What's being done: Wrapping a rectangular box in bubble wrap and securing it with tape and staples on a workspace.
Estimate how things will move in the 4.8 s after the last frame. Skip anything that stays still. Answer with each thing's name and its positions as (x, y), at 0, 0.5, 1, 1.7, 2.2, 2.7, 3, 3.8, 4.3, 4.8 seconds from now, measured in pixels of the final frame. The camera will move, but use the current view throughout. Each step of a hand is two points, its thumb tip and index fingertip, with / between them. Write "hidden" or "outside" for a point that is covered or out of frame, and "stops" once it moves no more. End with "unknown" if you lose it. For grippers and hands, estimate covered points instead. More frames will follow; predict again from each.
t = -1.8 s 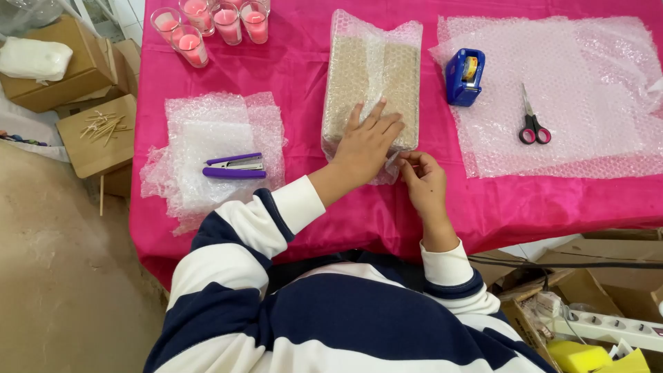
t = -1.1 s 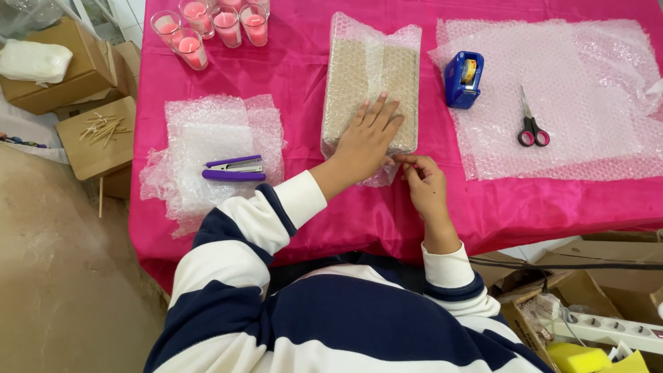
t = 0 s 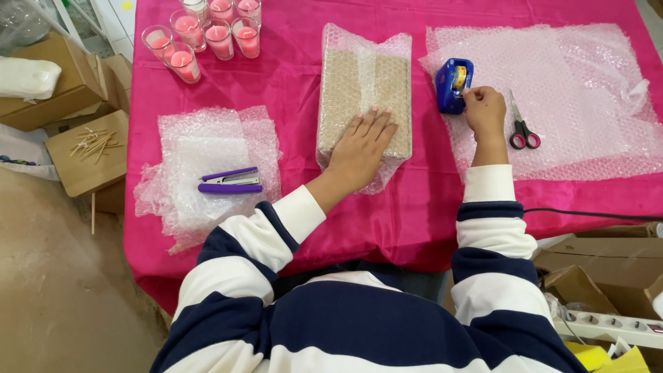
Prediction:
left hand: (380, 166)/(395, 125) (381, 164)/(396, 124) (381, 163)/(396, 124) (381, 164)/(395, 125) (381, 168)/(396, 127) (378, 168)/(395, 127) (378, 168)/(396, 128) (381, 171)/(396, 127) (390, 167)/(396, 127) (382, 140)/(391, 122)
right hand: (467, 89)/(469, 92) (469, 87)/(467, 92) (467, 98)/(465, 100) (455, 108)/(454, 113) (423, 151)/(423, 149) (398, 171)/(411, 163) (395, 167)/(413, 164) (394, 163)/(421, 157) (395, 164)/(416, 150) (410, 171)/(424, 160)

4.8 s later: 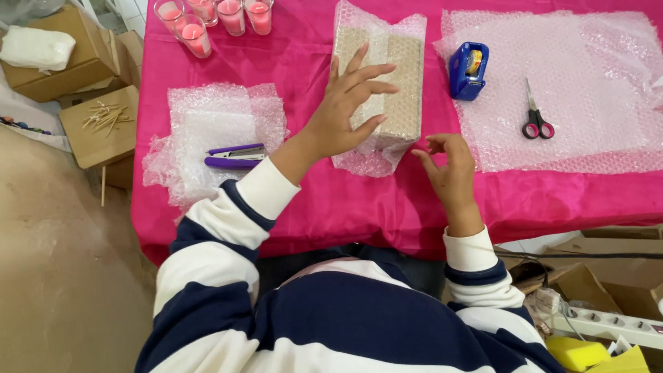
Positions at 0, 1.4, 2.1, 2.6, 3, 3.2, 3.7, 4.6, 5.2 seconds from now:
left hand: (386, 113)/(396, 95) (337, 163)/(345, 144) (346, 158)/(347, 142) (346, 148)/(346, 143) (346, 149)/(346, 143) (344, 151)/(346, 144) (353, 151)/(344, 140) (357, 151)/(376, 116) (367, 135)/(376, 121)
right hand: (414, 151)/(430, 140) (401, 157)/(399, 154) (395, 162)/(394, 158) (394, 162)/(395, 155) (399, 154)/(398, 154) (400, 152)/(397, 151) (401, 148)/(403, 148) (402, 141)/(411, 139) (393, 141)/(402, 126)

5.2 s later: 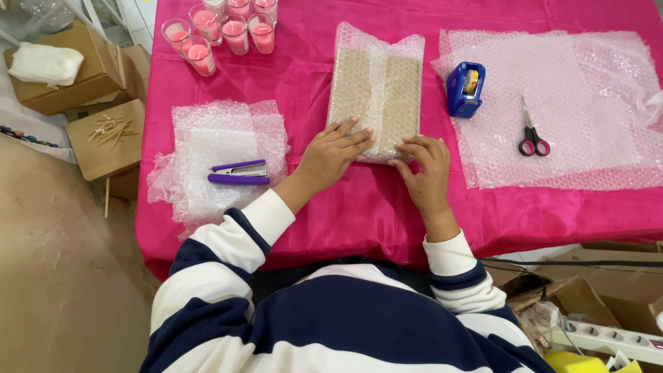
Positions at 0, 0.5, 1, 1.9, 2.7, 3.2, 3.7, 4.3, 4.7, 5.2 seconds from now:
right hand: (390, 160)/(399, 147) (392, 158)/(400, 149) (503, 102)/(501, 97) (476, 90)/(475, 96) (470, 106)/(468, 111) (477, 104)/(477, 108) (471, 113)/(470, 115) (467, 111)/(465, 113) (419, 124)/(420, 119) (413, 161)/(384, 147)

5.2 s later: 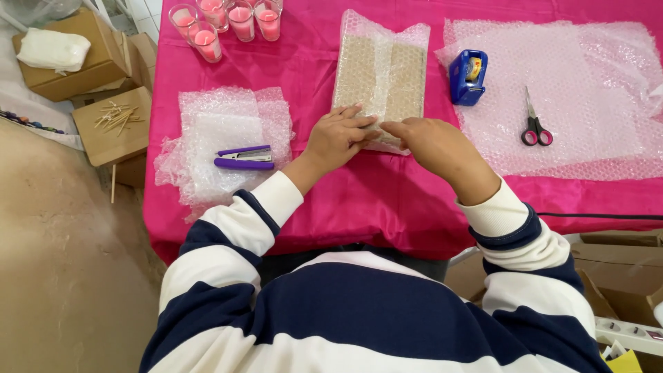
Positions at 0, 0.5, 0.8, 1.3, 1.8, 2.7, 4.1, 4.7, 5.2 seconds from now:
right hand: (416, 147)/(388, 132) (390, 144)/(372, 119) (384, 143)/(362, 123) (381, 140)/(356, 119) (383, 135)/(371, 113) (397, 128)/(403, 118) (376, 146)/(385, 140) (379, 139)/(384, 137) (379, 141)/(385, 140)

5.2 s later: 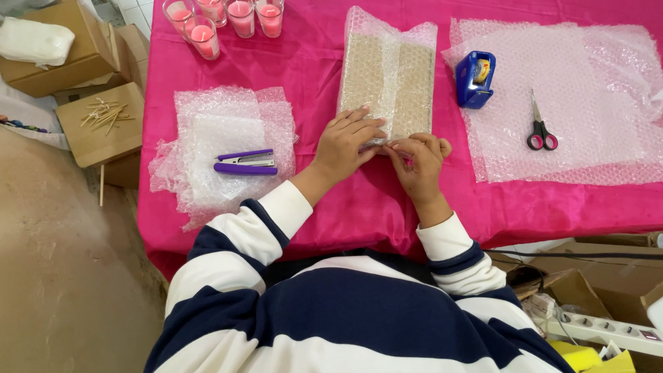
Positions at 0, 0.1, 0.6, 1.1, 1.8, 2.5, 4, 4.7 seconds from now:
left hand: (382, 146)/(384, 134) (381, 146)/(384, 135) (380, 146)/(381, 139) (384, 144)/(383, 124) (382, 140)/(382, 114) (380, 154)/(382, 137) (384, 145)/(387, 133) (381, 141)/(390, 135)
right hand: (388, 148)/(395, 147) (387, 151)/(393, 152) (391, 147)/(391, 147) (390, 138)/(400, 124) (388, 136)/(413, 100) (402, 147)/(402, 136) (397, 154)/(404, 152) (391, 153)/(397, 149)

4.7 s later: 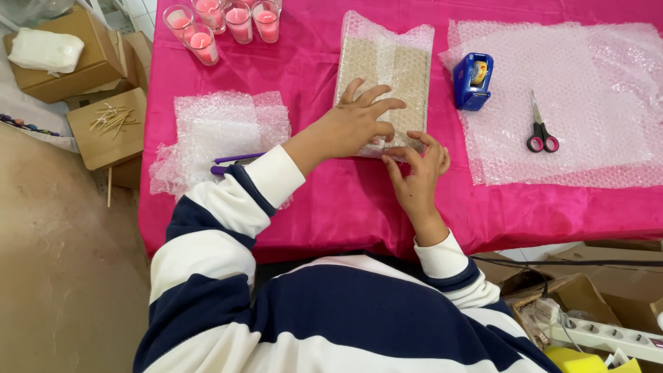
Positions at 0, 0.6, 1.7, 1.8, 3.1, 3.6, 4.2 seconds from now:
left hand: (375, 145)/(383, 139) (383, 139)/(381, 132) (383, 137)/(392, 103) (382, 136)/(389, 96) (391, 124)/(393, 92) (376, 155)/(374, 132) (364, 149)/(371, 137)
right hand: (384, 156)/(390, 153) (386, 154)/(387, 143) (384, 148)/(401, 129) (384, 146)/(400, 128) (382, 142)/(391, 113) (378, 155)/(377, 144) (378, 152)/(376, 139)

